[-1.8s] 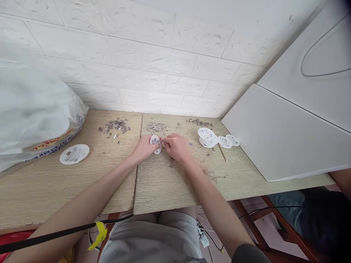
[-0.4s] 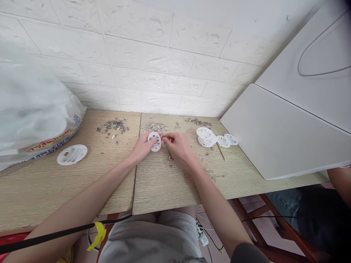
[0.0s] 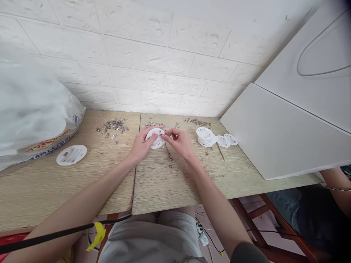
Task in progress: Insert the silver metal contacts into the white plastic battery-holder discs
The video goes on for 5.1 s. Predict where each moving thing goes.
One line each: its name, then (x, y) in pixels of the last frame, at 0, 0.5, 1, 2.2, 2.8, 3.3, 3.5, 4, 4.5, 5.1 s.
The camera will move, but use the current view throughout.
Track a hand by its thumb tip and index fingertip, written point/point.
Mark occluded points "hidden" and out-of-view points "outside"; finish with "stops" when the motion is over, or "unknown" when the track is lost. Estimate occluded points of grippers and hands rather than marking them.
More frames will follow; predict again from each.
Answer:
white plastic battery-holder disc: (156, 138) (156, 137) (161, 147) (151, 170) (155, 154) (153, 142) (153, 141) (152, 139) (152, 137) (156, 137)
left hand: (158, 134)/(161, 129) (155, 134)/(157, 135) (157, 140)/(159, 140) (153, 164)/(154, 163) (158, 149)/(157, 147) (151, 139)/(153, 137) (154, 138)/(153, 136) (153, 134)/(153, 135) (154, 131)/(153, 132) (157, 131)/(156, 129)
right hand: (162, 135)/(163, 136) (160, 137)/(159, 138) (167, 132)/(164, 134) (167, 131)/(167, 137) (182, 132)/(177, 131) (181, 133)/(179, 133) (180, 136)/(178, 136) (178, 136)/(176, 137) (160, 137)/(159, 137) (164, 135)/(163, 136)

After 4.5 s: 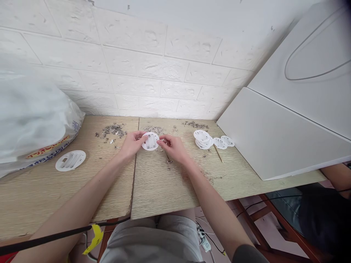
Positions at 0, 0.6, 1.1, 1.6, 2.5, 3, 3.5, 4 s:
white plastic battery-holder disc: (150, 141) (154, 141) (154, 138) (154, 138) (161, 132) (180, 121) (202, 132) (185, 132)
thin metal insertion tool: hidden (171, 141) (171, 142) (171, 140) (176, 133) (191, 133) (215, 130) (212, 131)
right hand: (158, 141)/(157, 141) (162, 139)/(161, 140) (161, 137)/(162, 142) (160, 138)/(160, 133) (165, 132)/(169, 142) (183, 125)/(182, 122) (207, 130)/(206, 131) (205, 136)/(210, 131)

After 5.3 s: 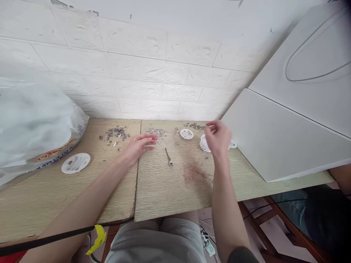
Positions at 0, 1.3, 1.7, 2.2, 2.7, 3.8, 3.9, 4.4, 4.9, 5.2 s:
white plastic battery-holder disc: (186, 134) (208, 138) stops
white plastic battery-holder disc: (76, 163) (76, 163) (76, 163) (81, 159) (112, 155) (151, 136) (151, 136) (156, 138) (152, 144) (153, 143)
thin metal insertion tool: hidden (217, 141) hidden hidden hidden (175, 141) stops
left hand: (154, 138)/(156, 137) (154, 139)/(156, 138) (147, 140)/(151, 139) (100, 162)/(95, 154) (120, 156)/(114, 140) (157, 140)/(152, 136) (157, 141)/(152, 136) (156, 141)/(155, 132) (158, 144)/(157, 135) (158, 143)/(156, 137)
right hand: (208, 130)/(205, 127) (210, 143)/(211, 142) (183, 141)/(183, 141) (177, 142)/(175, 143) (175, 139)/(172, 140) (169, 139)/(167, 139) (169, 139)/(166, 140) (164, 142)/(166, 144) (171, 139)/(167, 138) (172, 139)/(166, 136)

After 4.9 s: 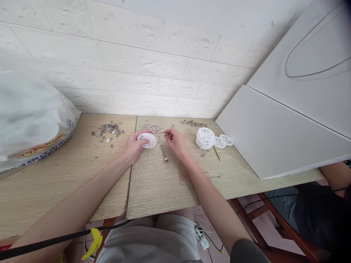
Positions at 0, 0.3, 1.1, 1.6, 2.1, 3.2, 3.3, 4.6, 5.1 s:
left hand: (153, 141)/(152, 131) (152, 140)/(152, 133) (155, 141)/(154, 135) (154, 143)/(150, 141) (154, 144)/(151, 141) (154, 144)/(149, 142) (155, 144)/(149, 142) (155, 137)/(150, 135) (158, 142)/(154, 136)
right hand: (167, 136)/(163, 135) (168, 135)/(162, 133) (162, 135)/(160, 132) (156, 142)/(154, 141) (157, 143)/(155, 142) (156, 142)/(155, 142) (157, 141)/(156, 140) (158, 138)/(158, 137) (159, 138)/(159, 137)

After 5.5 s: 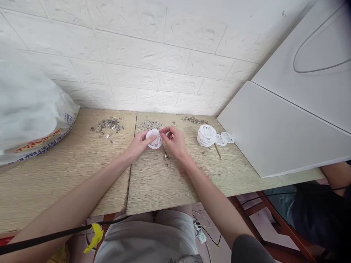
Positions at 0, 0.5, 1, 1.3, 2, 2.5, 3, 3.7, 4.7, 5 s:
thin metal insertion tool: (171, 134) (166, 137) stops

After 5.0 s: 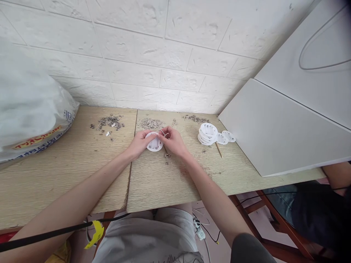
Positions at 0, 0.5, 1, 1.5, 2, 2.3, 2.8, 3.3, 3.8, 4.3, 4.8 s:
white plastic battery-holder disc: (154, 142) (154, 143) (153, 140) (156, 131) (155, 132) stops
left hand: (160, 133)/(160, 137) (160, 138)/(159, 139) (157, 136)/(158, 133) (152, 125)/(157, 126) (153, 126)/(156, 127) (154, 126)/(156, 128) (156, 128)/(158, 131) (156, 128)/(158, 133) (152, 124)/(156, 128) (154, 126)/(157, 130) (155, 127)/(156, 130)
right hand: (157, 135)/(160, 134) (157, 136)/(160, 135) (158, 134)/(160, 133) (166, 127)/(163, 130) (162, 135)/(160, 138) (163, 135)/(160, 138) (165, 137)/(162, 141) (163, 138)/(161, 142) (164, 135)/(162, 138) (163, 137)/(162, 141) (164, 137)/(162, 142)

